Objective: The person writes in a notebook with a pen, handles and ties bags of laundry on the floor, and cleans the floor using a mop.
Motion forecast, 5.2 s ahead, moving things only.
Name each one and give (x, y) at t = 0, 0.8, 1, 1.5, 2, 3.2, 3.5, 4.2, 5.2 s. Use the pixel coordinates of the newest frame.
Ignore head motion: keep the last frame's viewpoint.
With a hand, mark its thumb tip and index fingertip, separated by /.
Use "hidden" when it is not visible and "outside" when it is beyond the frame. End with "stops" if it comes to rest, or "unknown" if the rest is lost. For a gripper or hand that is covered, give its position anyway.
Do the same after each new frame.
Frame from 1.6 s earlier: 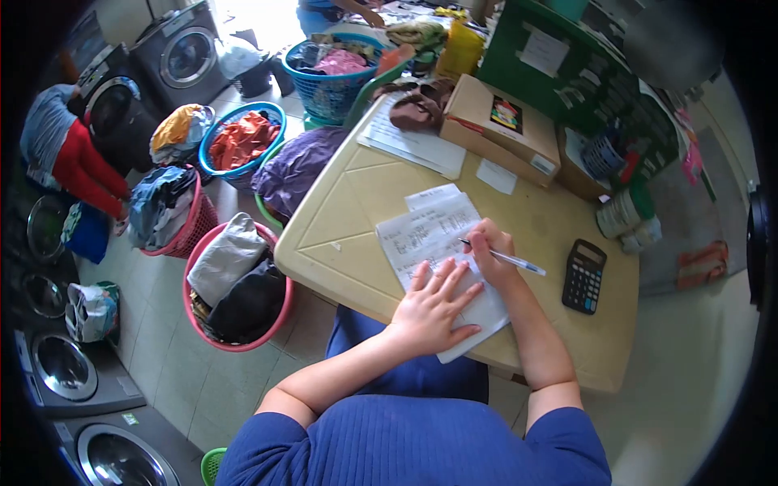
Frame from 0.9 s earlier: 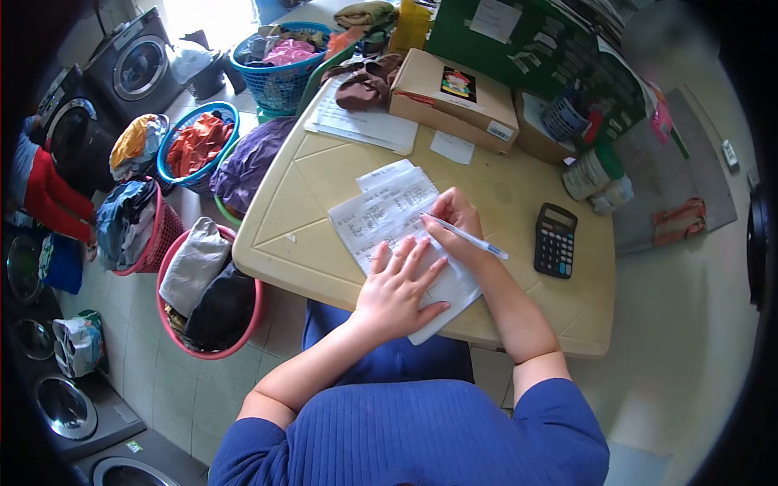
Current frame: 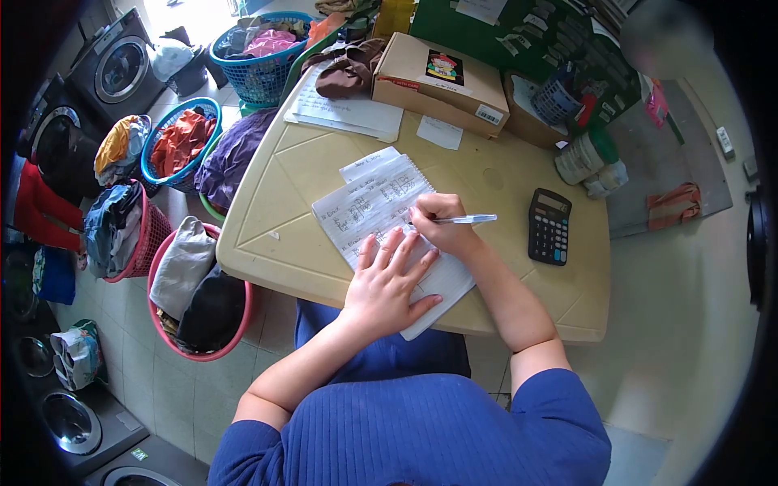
right hand: (416, 212)/(432, 218) (427, 199)/(419, 209) stops

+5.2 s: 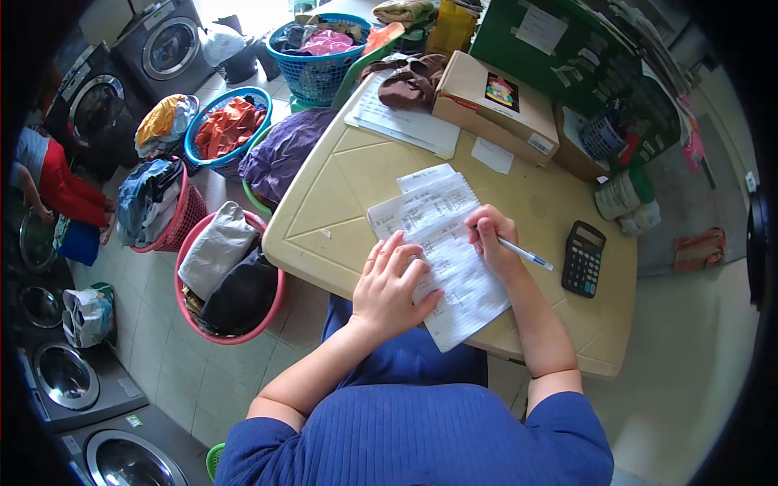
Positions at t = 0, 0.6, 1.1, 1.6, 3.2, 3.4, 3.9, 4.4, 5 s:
white and blue pen: (514, 248) (513, 248) (512, 253) (512, 251) hidden hidden (516, 250) (501, 240) (513, 201)

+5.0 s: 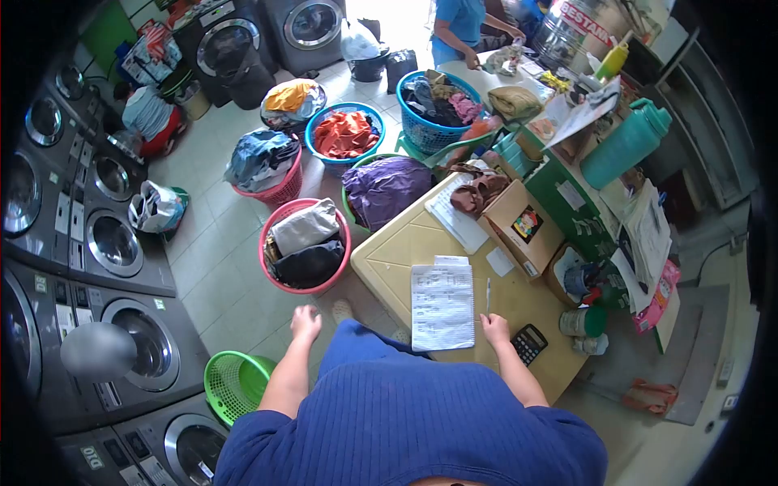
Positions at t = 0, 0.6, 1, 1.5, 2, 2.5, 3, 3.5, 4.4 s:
left hand: (320, 317)/(314, 311) (252, 361)/(251, 362) (186, 320)/(188, 319) (163, 300)/(165, 304) (148, 243)/(149, 247) (146, 135)/(147, 137) (181, 122)/(181, 125) (232, 41)/(232, 44) (315, 19)/(316, 21)
right hand: (481, 316)/(488, 324) (391, 282)/(397, 291) (253, 263)/(263, 266) (242, 218)/(249, 223) (177, 147)/(182, 148) (220, 170)/(220, 174) (241, 50)/(244, 51) (263, 62)/(263, 65) (335, 15)/(336, 16)

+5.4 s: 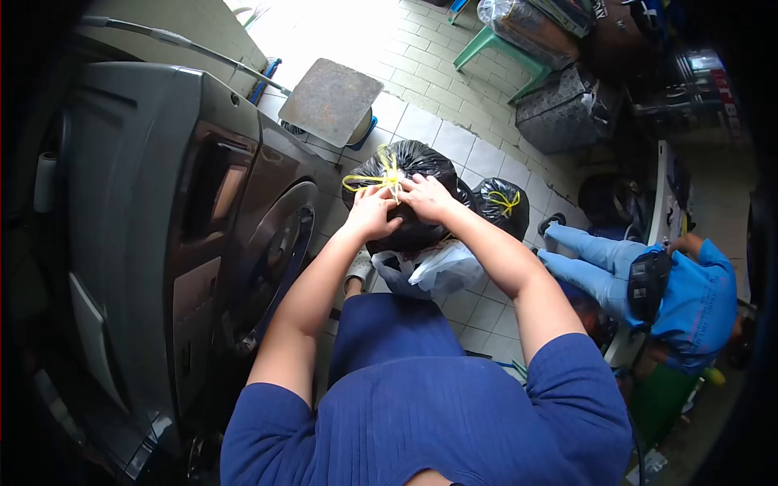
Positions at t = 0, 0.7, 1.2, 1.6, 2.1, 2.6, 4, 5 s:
large black bag with yellow drawstring: (404, 182) (399, 201) (400, 196) (401, 195) (406, 200) (423, 199) (401, 200) (393, 203)
white plastic bag of laundry: (435, 270) (435, 270) (435, 270) (435, 270) (456, 277) (438, 268) stops
left hand: (399, 220)/(394, 207) (392, 249)/(381, 240) (388, 207)/(390, 196) (410, 238)/(405, 226) (383, 252)/(381, 233) (434, 262)/(435, 244) (382, 202)/(353, 175) (367, 188)/(357, 169)
right hand: (415, 204)/(404, 195) (421, 248)/(418, 241) (405, 249)/(407, 246) (418, 254)/(415, 237) (447, 309)/(448, 304) (445, 361)/(447, 358) (499, 244)/(511, 237) (511, 222)/(511, 222)

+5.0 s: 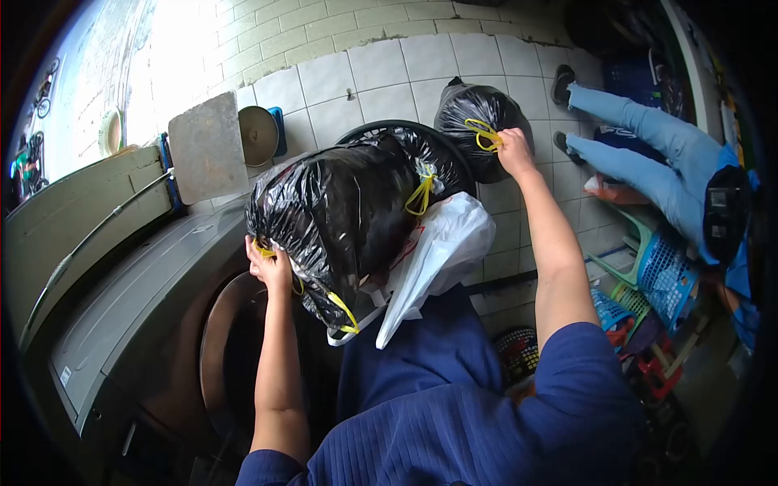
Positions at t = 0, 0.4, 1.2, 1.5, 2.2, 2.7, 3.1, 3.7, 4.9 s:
large black bag with yellow drawstring: (328, 221) (327, 212) (327, 213) (325, 214) (327, 220) (339, 238) (339, 238) (339, 238) (534, 217)
small black bag with yellow drawstring: (481, 128) (518, 179) (493, 291) (497, 285) (502, 251) (502, 294) (501, 283) (489, 289) (495, 310)
white plastic bag of laundry: (438, 255) (438, 255) (438, 255) (438, 255) (438, 255) (438, 255) (438, 255) (438, 255) (493, 305)
round black laundry basket: (411, 170) (411, 170) (411, 170) (411, 170) (411, 170) (411, 170) (411, 170) (426, 184) (498, 267)
left hand: (277, 246)/(253, 236) (276, 241)/(259, 232) (276, 238)/(249, 239) (277, 242)/(257, 234) (278, 248)/(248, 246) (515, 319)/(516, 302) (511, 316)/(519, 294) (497, 324)/(514, 303) (454, 330)/(458, 318)
right hand: (498, 140)/(499, 139) (545, 225)/(543, 229) (517, 317)/(515, 322) (523, 299)/(533, 300) (510, 279)/(510, 276) (486, 332)/(493, 315) (511, 302)/(509, 300) (474, 199)/(477, 197) (528, 288)/(529, 280)

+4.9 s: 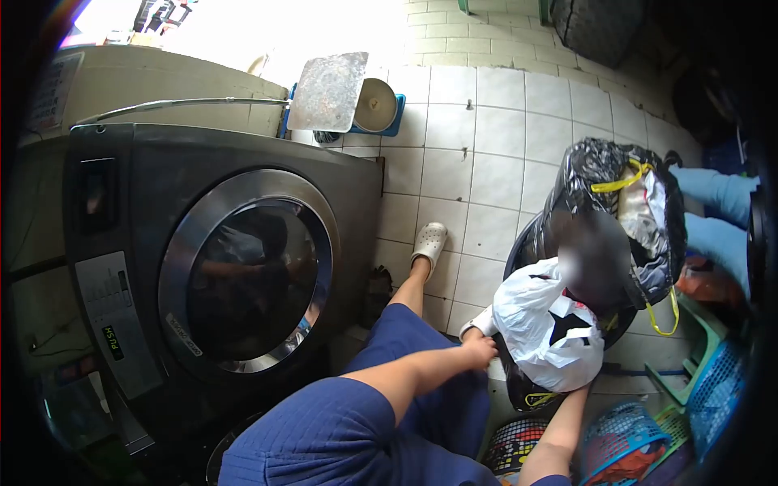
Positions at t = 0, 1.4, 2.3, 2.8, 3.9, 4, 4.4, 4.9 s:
white plastic bag of laundry: (547, 322) hidden hidden hidden (500, 307) stops
round black laundry basket: (565, 286) hidden hidden hidden (518, 212) stops
long-handled mop: (182, 102) (182, 102) (182, 102) (182, 102) (182, 102) (182, 102) (166, 131) (197, 134)
left hand: (483, 366)/(493, 355) (310, 205)/(317, 202) (331, 133)/(336, 135) (254, 17)/(258, 21) (301, 43)/(308, 49) (274, 63)/(280, 69) (316, 45)/(327, 49) (303, 57)/(312, 63)
right hand: (587, 341)/(590, 334) (512, 250)/(512, 250) outside outside (130, 76)/(124, 84) (116, 94)/(114, 98) (108, 129)/(111, 127) (134, 134)/(136, 135)

